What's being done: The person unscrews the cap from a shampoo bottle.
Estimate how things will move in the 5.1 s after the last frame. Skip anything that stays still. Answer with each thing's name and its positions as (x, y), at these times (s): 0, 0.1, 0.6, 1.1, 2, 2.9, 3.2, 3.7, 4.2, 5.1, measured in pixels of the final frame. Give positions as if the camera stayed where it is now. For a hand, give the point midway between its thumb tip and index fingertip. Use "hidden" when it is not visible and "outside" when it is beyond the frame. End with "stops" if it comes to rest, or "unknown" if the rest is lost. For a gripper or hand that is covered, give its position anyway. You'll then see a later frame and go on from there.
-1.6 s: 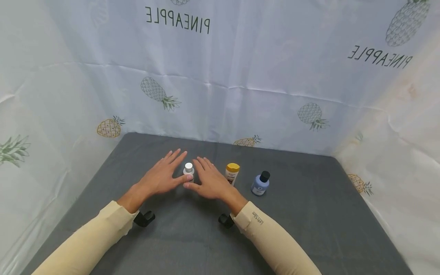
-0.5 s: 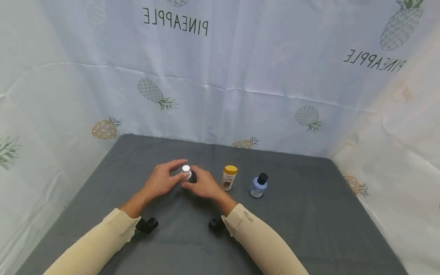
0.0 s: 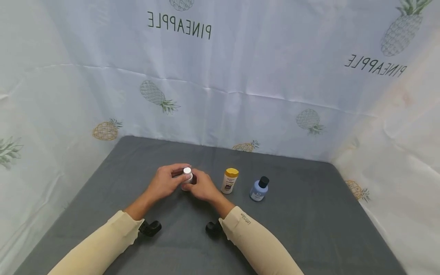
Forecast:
small white shampoo bottle: (187, 181) (186, 182) (188, 180) (189, 176) (191, 175) (194, 168) (193, 167) (192, 170) (192, 171) (193, 174)
white screw cap: (187, 172) (187, 172) (189, 169) (188, 165) (190, 161) (192, 156) (193, 154) (191, 155) stops
left hand: (189, 173) (189, 172) (190, 169) (191, 165) (194, 162) (196, 154) (197, 154) (196, 155) (197, 158) (195, 159)
right hand: (182, 183) (181, 182) (182, 180) (183, 176) (183, 176) (188, 165) (188, 164) (184, 168) (185, 170) (186, 172)

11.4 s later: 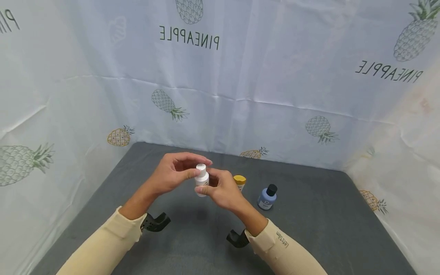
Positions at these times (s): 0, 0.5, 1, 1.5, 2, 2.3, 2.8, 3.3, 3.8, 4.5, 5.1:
small white shampoo bottle: (201, 183) (201, 185) (201, 185) (202, 186) (201, 188) (202, 188) (201, 189) stops
left hand: (202, 170) (202, 174) (202, 172) (202, 173) (202, 177) (203, 177) (202, 179) stops
right hand: (193, 184) (192, 186) (193, 185) (193, 188) (193, 188) (193, 190) (192, 188) (192, 190) (193, 192) stops

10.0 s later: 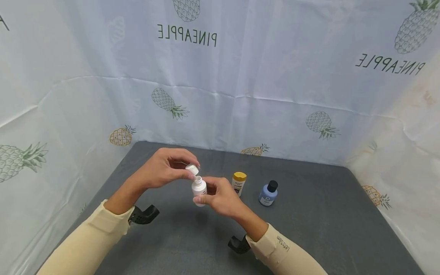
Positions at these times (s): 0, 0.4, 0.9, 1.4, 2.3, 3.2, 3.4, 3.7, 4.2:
small white shampoo bottle: (199, 192) (200, 192) (199, 192) (199, 192) (198, 191) (196, 188) (196, 187) (195, 186) (194, 184)
white screw cap: (192, 170) (191, 169) (187, 173) (186, 173) (183, 169) (182, 172) stops
left hand: (194, 175) (192, 172) (187, 177) (190, 174) (188, 170) (187, 173) (186, 175) stops
right hand: (191, 193) (191, 193) (190, 193) (191, 192) (190, 191) (188, 189) (187, 188) stops

